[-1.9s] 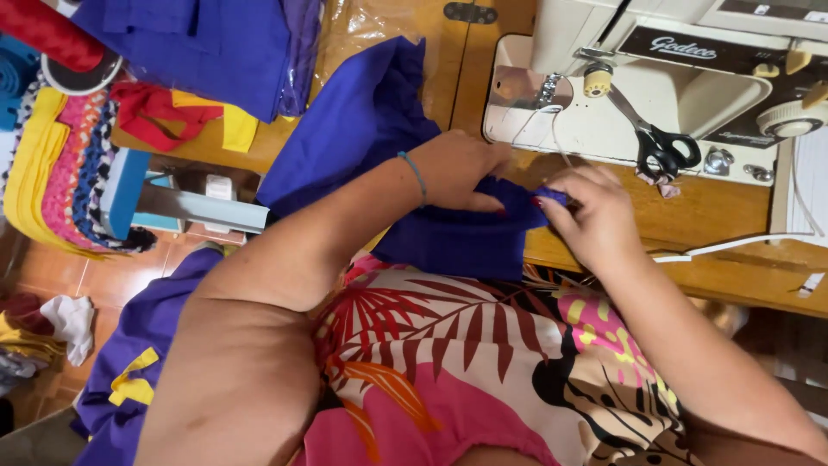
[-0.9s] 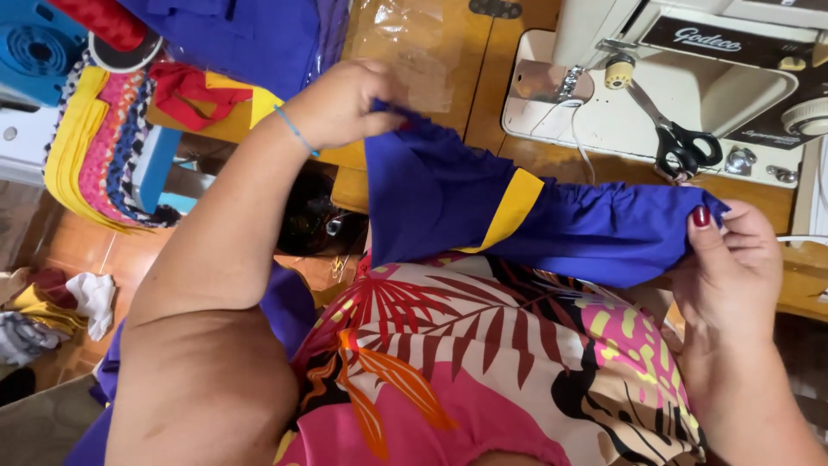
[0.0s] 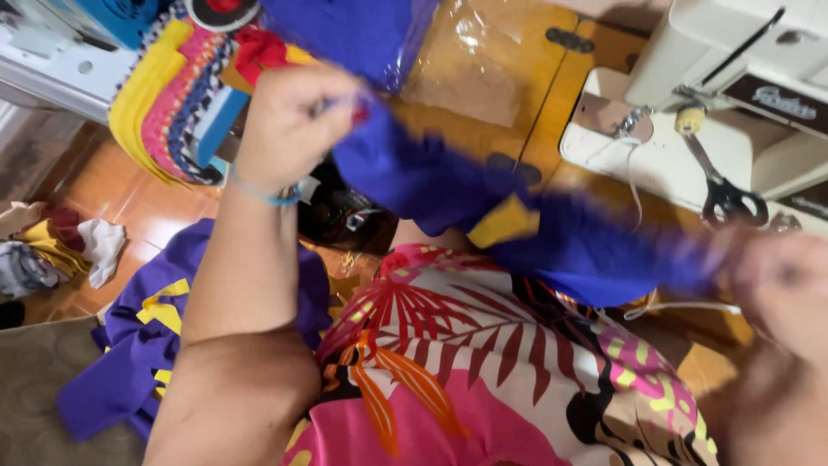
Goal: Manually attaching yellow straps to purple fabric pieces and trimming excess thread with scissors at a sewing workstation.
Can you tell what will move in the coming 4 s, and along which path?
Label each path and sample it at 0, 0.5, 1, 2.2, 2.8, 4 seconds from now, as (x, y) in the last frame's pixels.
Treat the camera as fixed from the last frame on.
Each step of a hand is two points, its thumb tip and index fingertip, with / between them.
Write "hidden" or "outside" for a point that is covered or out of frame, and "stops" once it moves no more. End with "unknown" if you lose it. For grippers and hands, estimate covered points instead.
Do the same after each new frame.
gathered blue-purple fabric piece with yellow strap: (511, 220) (513, 260) (574, 265) (492, 222) (453, 271) (110, 204)
left hand: (366, 100)/(374, 104) (565, 206)/(573, 223) (542, 272)/(557, 228) (436, 200)/(414, 177) (432, 267)/(423, 227) (75, 98)/(60, 99)
right hand: (741, 281)/(730, 271) (587, 236)/(575, 223) (618, 213)/(629, 205) (583, 158)/(595, 149) (474, 227)/(464, 224) (405, 264)/(409, 269)

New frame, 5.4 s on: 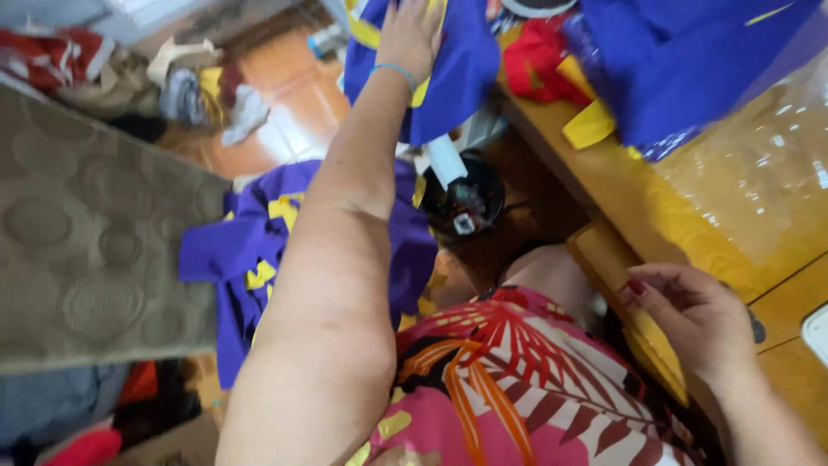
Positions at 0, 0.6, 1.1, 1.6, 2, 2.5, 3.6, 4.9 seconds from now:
flat purple fabric piece with yellow strap: hidden (353, 233) (349, 228) (338, 180) (631, 319) outside (677, 448) (687, 251)
left hand: (444, 29)/(442, 5) (253, 228)/(249, 226) (317, 213)/(296, 206) (337, 172)/(317, 187) outside outside (697, 387)/(730, 370) (742, 358)/(818, 367)

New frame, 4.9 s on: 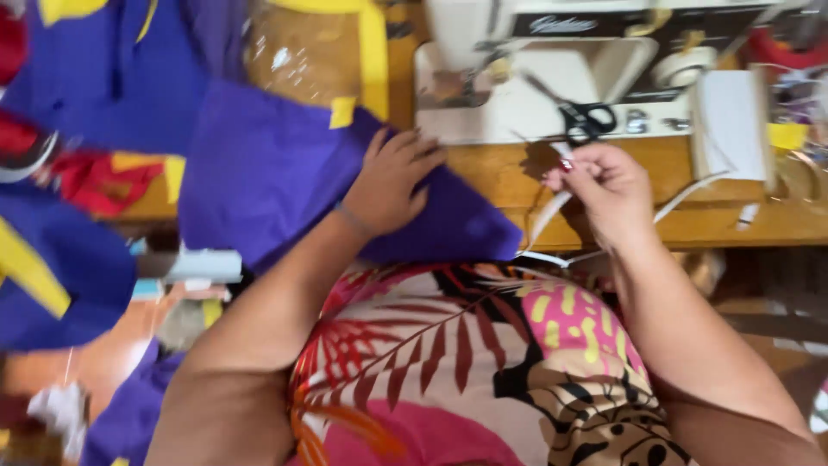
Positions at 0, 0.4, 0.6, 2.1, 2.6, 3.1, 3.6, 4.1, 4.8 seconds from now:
flat purple fabric piece with yellow strap: (317, 181) (318, 188) (314, 186) (394, 189) (414, 189) (424, 195) (392, 187) stops
white elastic band: (556, 205) (694, 202) (729, 212) (668, 212) (708, 206) (746, 199) (784, 193) (752, 226) (596, 326)
left hand: (422, 193)/(446, 155) (430, 194)/(465, 163) (429, 203)/(457, 192) (467, 261)/(489, 210) (491, 256)/(512, 212) (512, 207)/(503, 177) (487, 206)/(495, 145) (485, 213)/(493, 149) (590, 334)/(630, 299)
right hand: (567, 167)/(570, 160) (705, 205)/(708, 206) (761, 202)/(764, 195) (677, 204)/(673, 196) unknown

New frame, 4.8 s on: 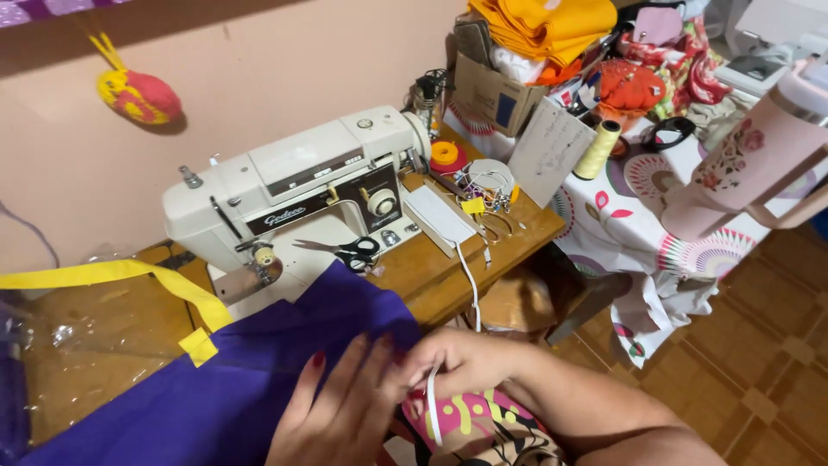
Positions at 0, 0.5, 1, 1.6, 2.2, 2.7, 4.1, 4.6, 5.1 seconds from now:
white elastic band: (432, 401) (362, 302) (318, 341) (310, 341) (306, 345) (307, 346) (305, 367) (310, 380) (322, 367)
thin metal threading rod: (168, 359) (272, 358) (250, 373) (267, 359) (266, 360) (263, 362) hidden hidden hidden
left hand: (380, 418)/(394, 373) (260, 394)/(274, 356) (258, 382)/(271, 354) (269, 374)/(280, 350) (268, 373)/(281, 351) (265, 375)/(277, 353) (256, 393)/(259, 415) (279, 380)/(291, 379) (302, 402)/(307, 400)
right hand: (419, 392)/(400, 390) (357, 323)/(348, 337) (329, 351)/(322, 371) (313, 344)/(308, 364) (308, 354)/(304, 371) (311, 358)/(307, 375) (336, 347)/(349, 363) (326, 382)/(316, 391) (338, 378)/(335, 387)

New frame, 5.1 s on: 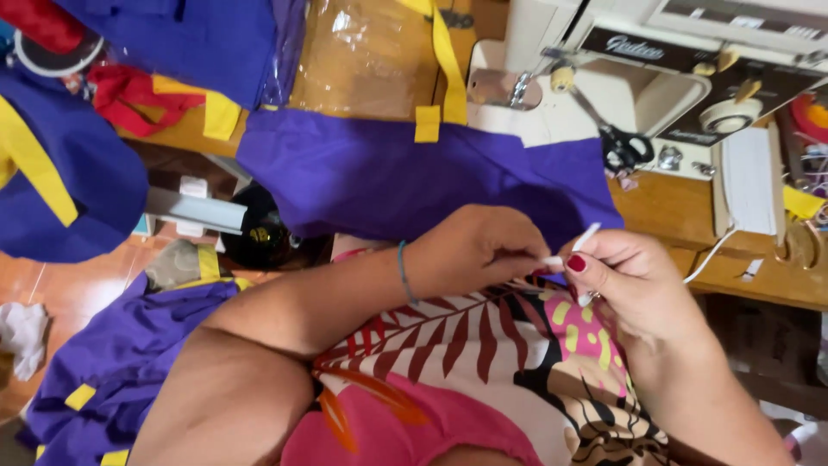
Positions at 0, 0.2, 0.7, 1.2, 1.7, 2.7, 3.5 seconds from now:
white elastic band: (576, 247) (555, 263) (556, 260) (538, 258) (524, 249) (514, 195) (728, 246)
left hand: (546, 265)/(547, 265) (547, 276)/(564, 269) (535, 259)/(545, 255) (522, 255)/(531, 256) (525, 258)/(514, 253) (494, 159)/(495, 186) (501, 234)/(497, 233)
right hand: (569, 266)/(560, 271) (559, 274)/(572, 293) (552, 257)/(545, 255) (552, 262)/(540, 259) (528, 255)/(516, 253) (543, 250)/(531, 231) (684, 258)/(673, 244)

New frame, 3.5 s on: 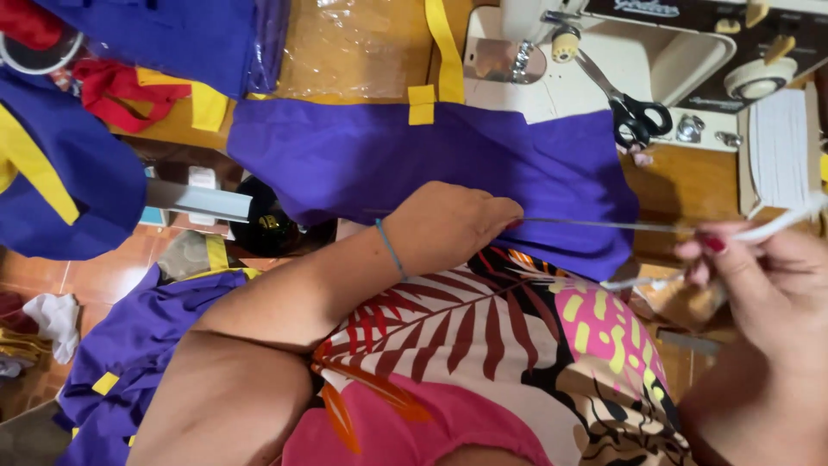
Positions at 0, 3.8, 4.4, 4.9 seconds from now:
flat purple fabric piece with yellow strap: (427, 166) (455, 169) (498, 196) (496, 196)
white elastic band: (763, 230) (737, 250) (704, 219) (711, 211)
thin metal threading rod: (582, 224) (735, 195) hidden hidden
left hand: (508, 223)/(505, 221) (656, 186)/(640, 178) (501, 135)/(487, 109) (454, 157)/(439, 152)
right hand: (712, 244)/(699, 228) (805, 205)/(823, 205) (745, 201)/(752, 200) (741, 184)/(758, 197)

